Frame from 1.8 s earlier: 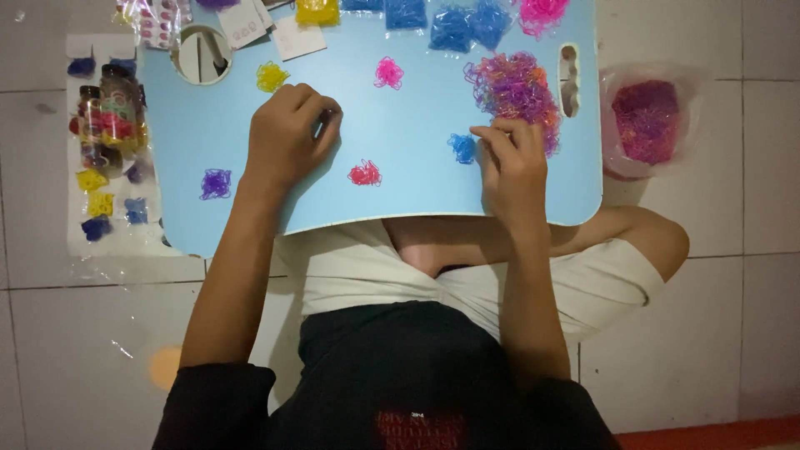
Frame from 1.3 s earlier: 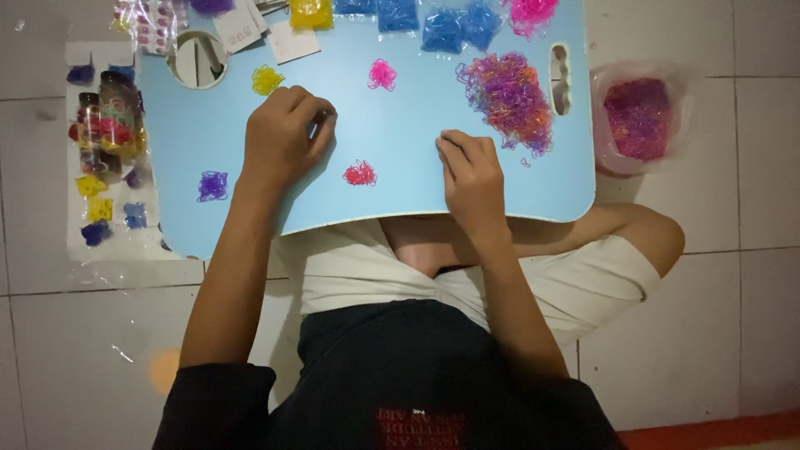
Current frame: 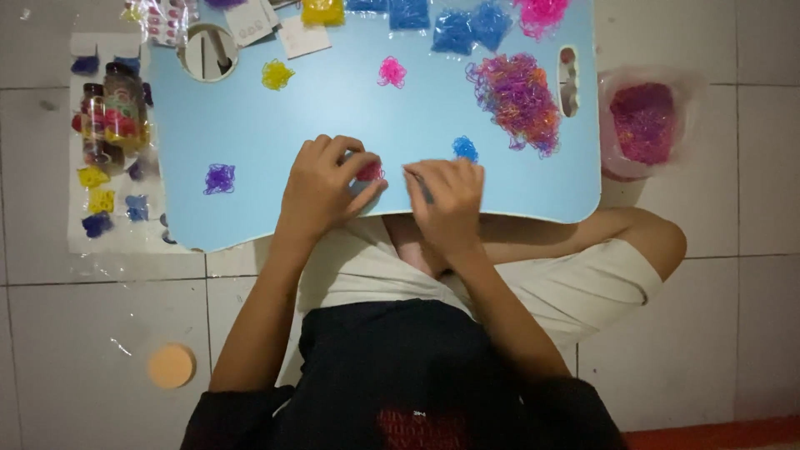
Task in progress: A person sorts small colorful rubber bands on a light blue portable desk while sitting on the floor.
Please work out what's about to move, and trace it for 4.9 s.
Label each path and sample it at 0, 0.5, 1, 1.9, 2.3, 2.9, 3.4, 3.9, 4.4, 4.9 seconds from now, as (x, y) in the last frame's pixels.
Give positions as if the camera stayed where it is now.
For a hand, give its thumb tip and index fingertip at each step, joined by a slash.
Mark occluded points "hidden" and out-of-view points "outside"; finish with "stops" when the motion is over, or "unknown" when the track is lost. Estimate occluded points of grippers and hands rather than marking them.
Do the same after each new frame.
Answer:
left hand: (380, 176)/(376, 157) (389, 181)/(394, 143) (383, 165)/(385, 166) (388, 168)/(383, 158) stops
right hand: (403, 170)/(403, 167) (405, 153)/(396, 150) (402, 155)/(397, 152) (565, 158)/(570, 148) (544, 153)/(554, 145) (570, 155)/(570, 151) (577, 156)/(575, 150) (579, 157)/(573, 148) (536, 200)/(553, 172) (546, 154)/(548, 148)

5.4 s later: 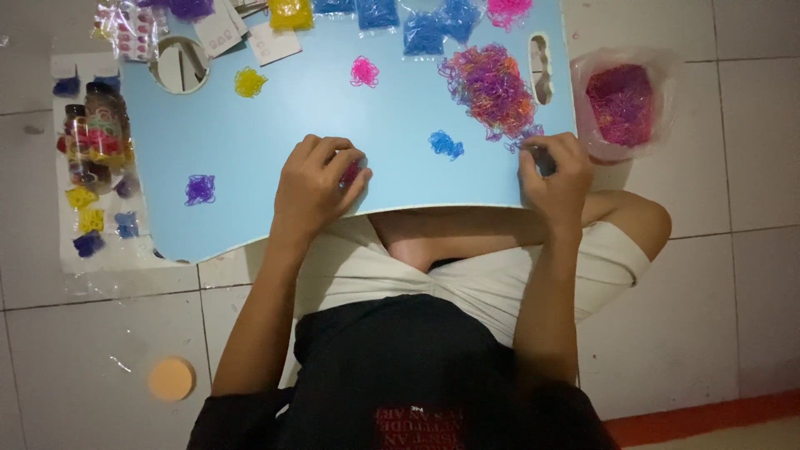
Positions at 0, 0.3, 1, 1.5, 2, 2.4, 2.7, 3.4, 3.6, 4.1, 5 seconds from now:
purple rubber band: (520, 146) (518, 147) (438, 156) (367, 165) (286, 152) (201, 170) (206, 172) (209, 171) (209, 171) hidden hidden
left hand: (367, 167)/(360, 157) (365, 167)/(359, 158) (369, 173)/(364, 152) (362, 167)/(361, 164) (282, 157)/(283, 157) (193, 167)/(201, 168) (200, 171)/(200, 169) (205, 175)/(205, 172) (210, 173)/(208, 170) (161, 212)/(151, 173) (218, 199)/(212, 164)
right hand: (524, 150)/(522, 146) (523, 150)/(525, 148) (498, 148)/(492, 151) (366, 164)/(365, 161) (368, 164)/(364, 157) (363, 166)/(363, 162) stops

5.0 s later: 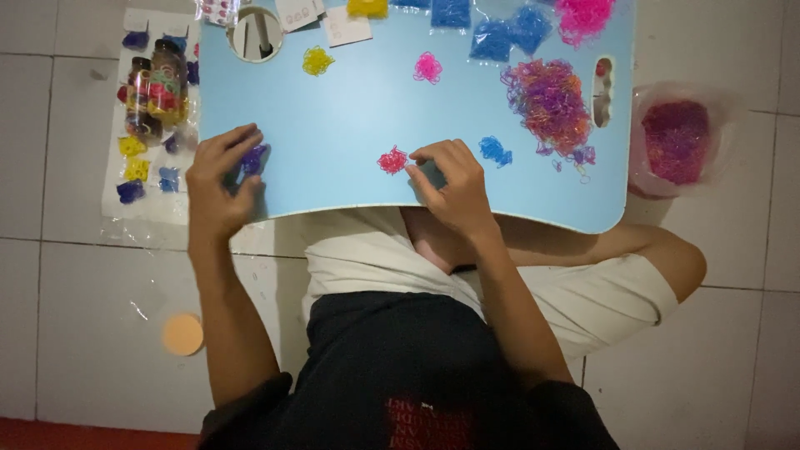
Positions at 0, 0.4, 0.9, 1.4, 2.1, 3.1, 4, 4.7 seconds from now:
yellow rubber band: hidden hidden (588, 177) (588, 177) (588, 177) (587, 171) (393, 151) (313, 59)
left hand: (267, 172)/(266, 137) (249, 160)/(264, 150) (278, 149)/(296, 144) (373, 134)/(370, 144) (359, 136)/(374, 147) (366, 136)/(381, 141) (383, 157)/(388, 146) (306, 59)/(308, 61)
right hand: (408, 166)/(411, 159) (406, 166)/(409, 159) (408, 165)/(410, 159) (408, 165)/(410, 159) (427, 162)/(429, 160) (581, 174)/(586, 173) (391, 153)/(394, 144) (402, 148)/(411, 135)

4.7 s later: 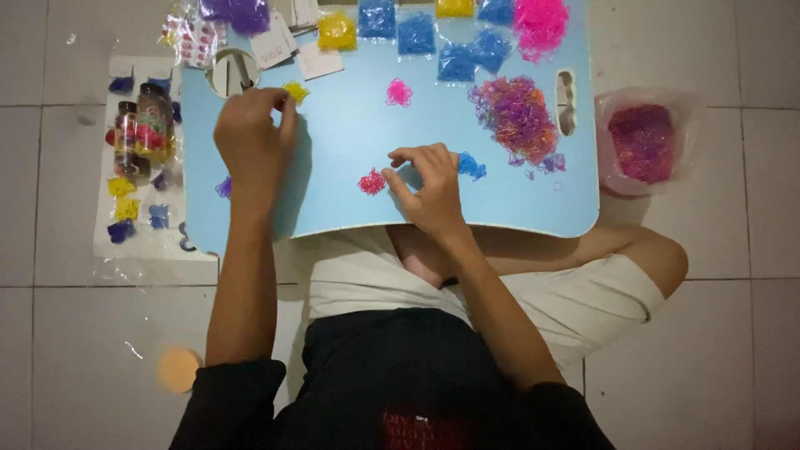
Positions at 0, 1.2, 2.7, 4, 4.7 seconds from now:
pink rubber band: hidden (461, 170) (407, 92) (414, 89) (414, 89)
left hand: (285, 94)/(287, 96) (365, 145)/(359, 144) stops
right hand: (381, 169)/(388, 157) (464, 170)/(459, 168) (413, 100)/(411, 85) (541, 173)/(539, 173) (541, 170)/(542, 169)

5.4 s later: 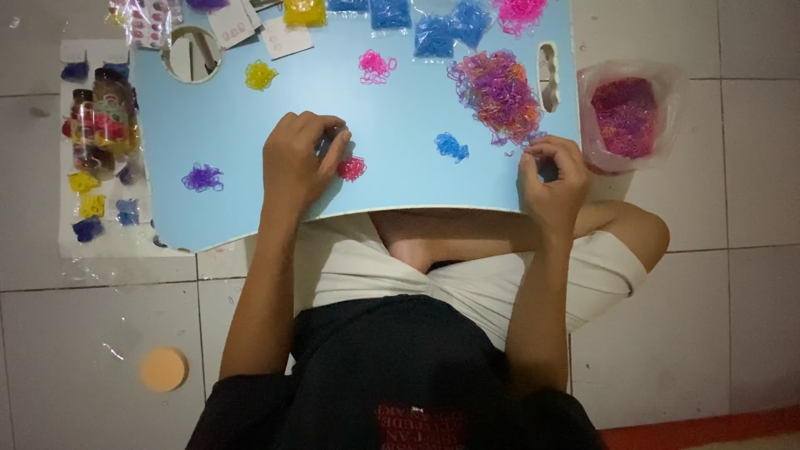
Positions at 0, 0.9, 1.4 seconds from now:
left hand: (347, 130)/(339, 125) (344, 123)/(345, 126) (363, 167)/(359, 164)
right hand: (525, 151)/(526, 152) (455, 161)/(469, 130) (425, 147)/(422, 128)

